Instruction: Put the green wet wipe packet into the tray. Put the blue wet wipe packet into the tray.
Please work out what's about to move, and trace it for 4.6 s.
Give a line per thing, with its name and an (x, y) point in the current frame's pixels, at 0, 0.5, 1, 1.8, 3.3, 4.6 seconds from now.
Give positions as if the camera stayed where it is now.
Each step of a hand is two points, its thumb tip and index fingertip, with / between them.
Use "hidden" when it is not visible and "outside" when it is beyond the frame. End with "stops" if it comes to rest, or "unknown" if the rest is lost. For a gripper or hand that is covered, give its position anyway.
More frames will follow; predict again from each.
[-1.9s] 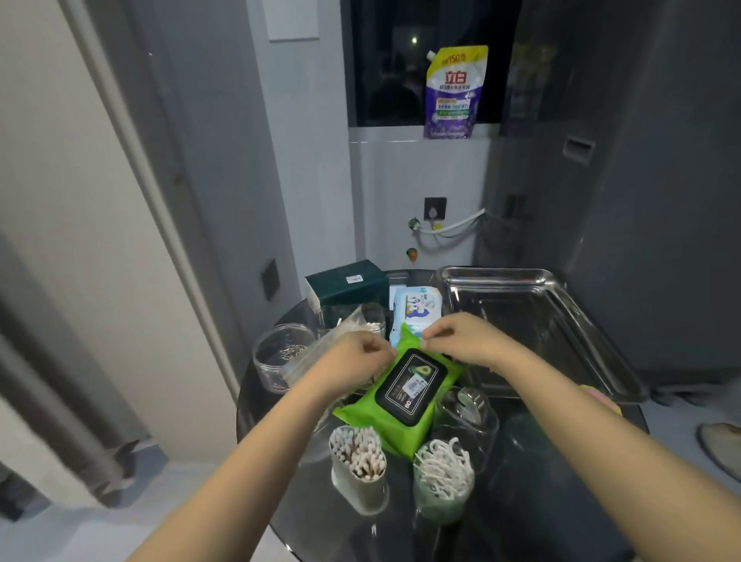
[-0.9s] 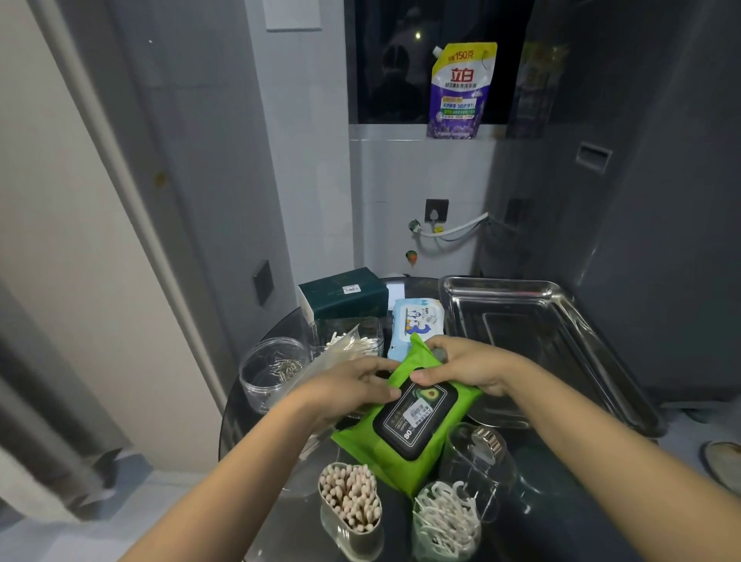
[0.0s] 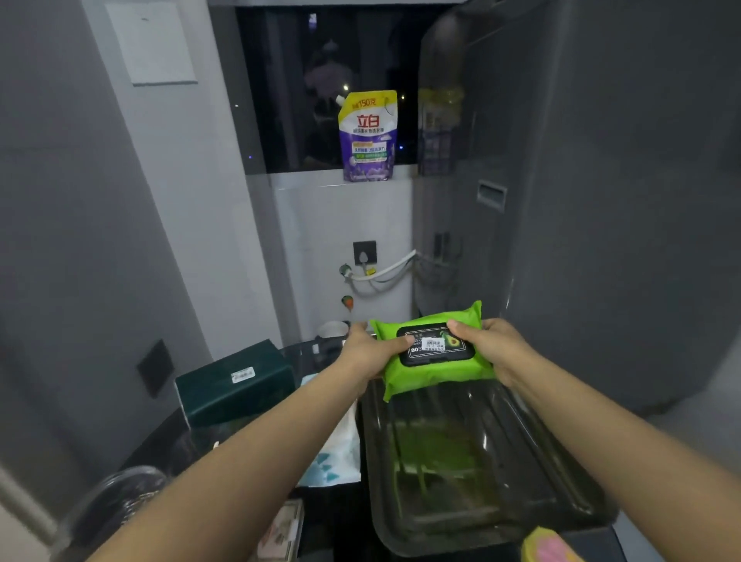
green wet wipe packet: (432, 350) (415, 353) (414, 356) (402, 365) stops
blue wet wipe packet: (333, 440) (333, 440) (333, 440) (323, 428) (422, 328) (387, 329)
left hand: (416, 338)/(373, 326) (406, 343)/(382, 347) (399, 346)/(368, 330) (328, 383)/(309, 378) (408, 322)/(372, 316) (335, 332)/(311, 314)
right hand: (443, 324)/(447, 335) (424, 339)/(426, 345) (422, 339)/(432, 342) (342, 393)/(349, 405) (446, 313)/(462, 309) (366, 328)/(378, 310)

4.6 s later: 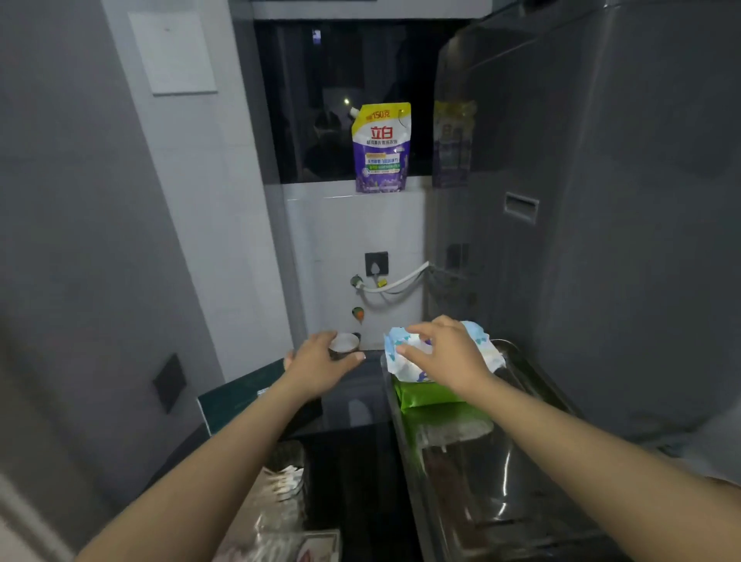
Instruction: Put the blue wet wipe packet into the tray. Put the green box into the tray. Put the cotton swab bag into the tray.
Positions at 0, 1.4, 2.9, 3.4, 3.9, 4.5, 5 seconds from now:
blue wet wipe packet: (440, 350) (399, 354) stops
dark green box: (245, 397) (450, 410) (420, 422) (417, 428) (436, 422) stops
plastic bag of cotton swabs: (257, 521) (257, 521) (257, 521) (257, 521) outside outside (364, 479)
left hand: (362, 349)/(334, 328) (505, 421)/(486, 343) (413, 419)/(415, 382) (406, 427)/(393, 387) (238, 496)/(227, 454) (321, 472)/(321, 476) (328, 443)/(337, 480)
right hand: (397, 345)/(406, 325) (481, 371)/(473, 371) (450, 394)/(452, 412) (448, 402)/(464, 426) (350, 490)/(348, 469) (340, 474)/(325, 488) (418, 407)/(395, 430)

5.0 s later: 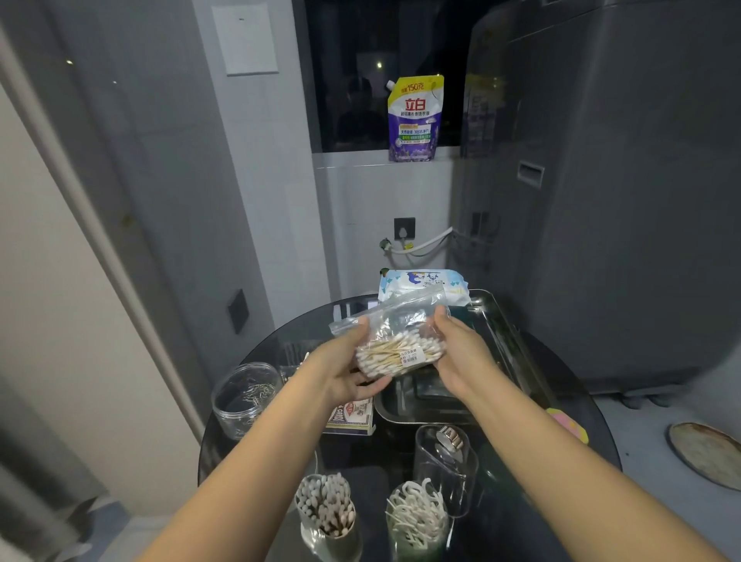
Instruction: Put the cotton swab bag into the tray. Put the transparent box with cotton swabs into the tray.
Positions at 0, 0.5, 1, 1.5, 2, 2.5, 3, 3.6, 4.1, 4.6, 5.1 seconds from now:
plastic bag of cotton swabs: (396, 340) (405, 334) (489, 314) (499, 298) (479, 315) (482, 318) stops
transparent box of cotton swabs: (323, 362) (323, 362) (323, 362) (323, 362) (323, 362) (323, 362) (323, 362) (323, 362) (323, 362) (330, 370) (328, 402)
left hand: (374, 321)/(379, 343) (392, 316)/(376, 321) (480, 278)/(480, 261) (477, 261)/(469, 252) (463, 281)/(461, 268) (463, 281)/(461, 268) (448, 284)/(444, 275) (329, 355)/(332, 348) (336, 374)/(328, 328) (346, 367)/(337, 319) (341, 400)/(332, 344)
right hand: (433, 304)/(417, 317) (433, 319)/(447, 319) (484, 291)/(483, 306) (503, 284)/(510, 298) (477, 297)/(481, 302) (485, 297)/(482, 298) (487, 279)/(475, 277) (377, 343)/(370, 340) (375, 354)/(369, 352) (355, 381)/(361, 325) (339, 409)/(338, 365)

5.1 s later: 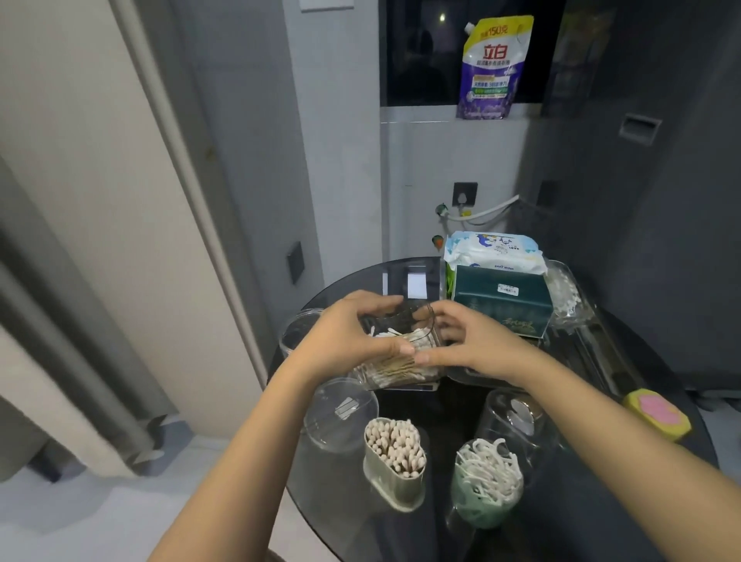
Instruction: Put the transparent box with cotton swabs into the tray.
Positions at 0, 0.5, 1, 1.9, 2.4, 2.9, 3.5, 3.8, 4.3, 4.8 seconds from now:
transparent box of cotton swabs: (399, 351) (406, 361) (420, 361) (455, 344) (456, 337) (454, 342) (457, 350) (454, 349) (444, 322) (444, 331)
transparent rectangular lid: (343, 411) (343, 411) (343, 407) (372, 327) (390, 319) (400, 307) (452, 336) (450, 336) (441, 306) (445, 308)
left hand: (416, 350)/(406, 294) (352, 384)/(339, 353) (350, 416)/(345, 373) (392, 301)/(379, 319) (379, 307)/(392, 313) (410, 297)/(412, 278) (454, 325)/(457, 284) (448, 321)/(461, 284) (406, 287)/(414, 296) (417, 290)/(430, 309)
right hand: (411, 359)/(409, 317) (426, 366)/(424, 324) (436, 367)/(436, 325) (473, 341)/(477, 306) (478, 330)/(476, 303) (477, 332)/(464, 305) (473, 318)/(454, 306) (466, 310)/(452, 300) (474, 305)/(462, 292) (483, 287)/(457, 298)

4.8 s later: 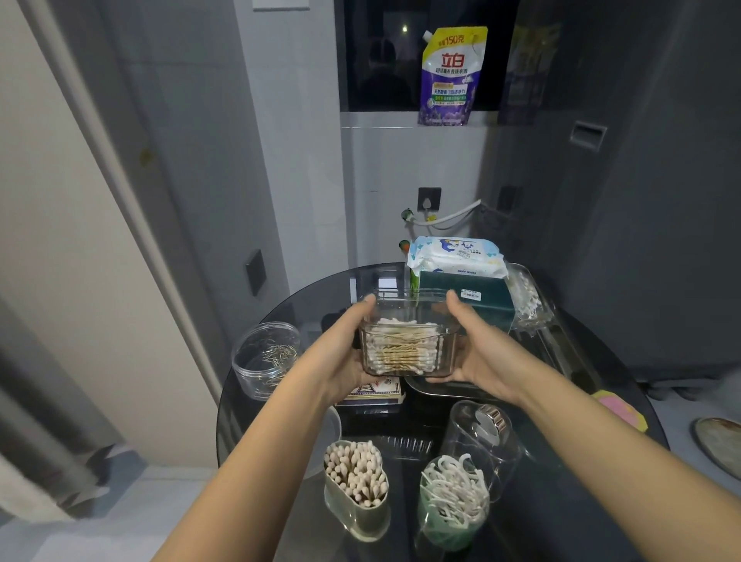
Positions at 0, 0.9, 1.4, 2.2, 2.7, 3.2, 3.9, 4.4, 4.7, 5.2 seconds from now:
plastic bag of cotton swabs: (526, 297) (526, 297) (529, 294) (534, 291) (525, 301) (522, 305) (537, 253) (509, 240) (496, 241) (488, 242)
transparent box of cotton swabs: (406, 341) (419, 339) (498, 317) (604, 303) (603, 301) (609, 306) (595, 299) (540, 290) (528, 290) (522, 281)
transparent rectangular lid: (408, 316) (418, 313) (499, 290) (604, 286) (604, 287) (610, 294) (598, 283) (543, 273) (532, 274) (526, 267)
left hand: (378, 300)/(392, 318) (389, 289)/(409, 308) (472, 262)/(487, 289) (537, 272)/(541, 272) (523, 285)/(534, 284) (530, 298)/(537, 291) (539, 251)/(540, 246) (508, 227)/(508, 225) (491, 242)/(493, 239) (482, 247)/(482, 244)
right hand: (444, 294)/(420, 306) (450, 292)/(426, 300) (532, 276)/(500, 285) (630, 279)/(606, 303) (630, 279)/(608, 300) (632, 286)/(617, 306) (623, 277)/(596, 303) (554, 271)/(544, 293) (542, 270)/(540, 294) (524, 269)/(530, 274)

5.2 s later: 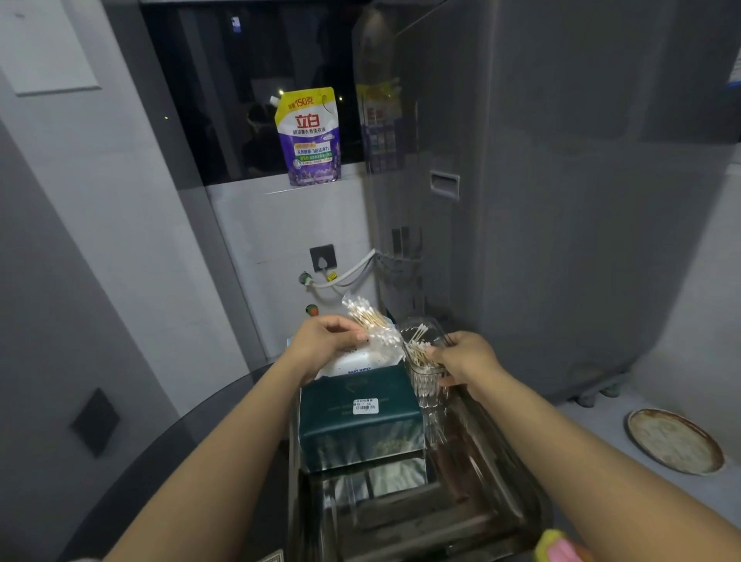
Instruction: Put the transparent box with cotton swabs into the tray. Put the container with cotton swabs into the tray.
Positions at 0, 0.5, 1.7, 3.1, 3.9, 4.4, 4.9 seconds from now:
plastic bag of cotton swabs: (373, 326) (371, 326) (423, 324) (417, 336) stops
left hand: (367, 336)/(366, 333) (366, 341)/(366, 338) (428, 316)/(424, 286) (387, 424)/(410, 422) outside outside outside
right hand: (422, 347)/(430, 350) (409, 344)/(429, 339) (438, 297)/(430, 312) (407, 429)/(385, 418) outside outside outside

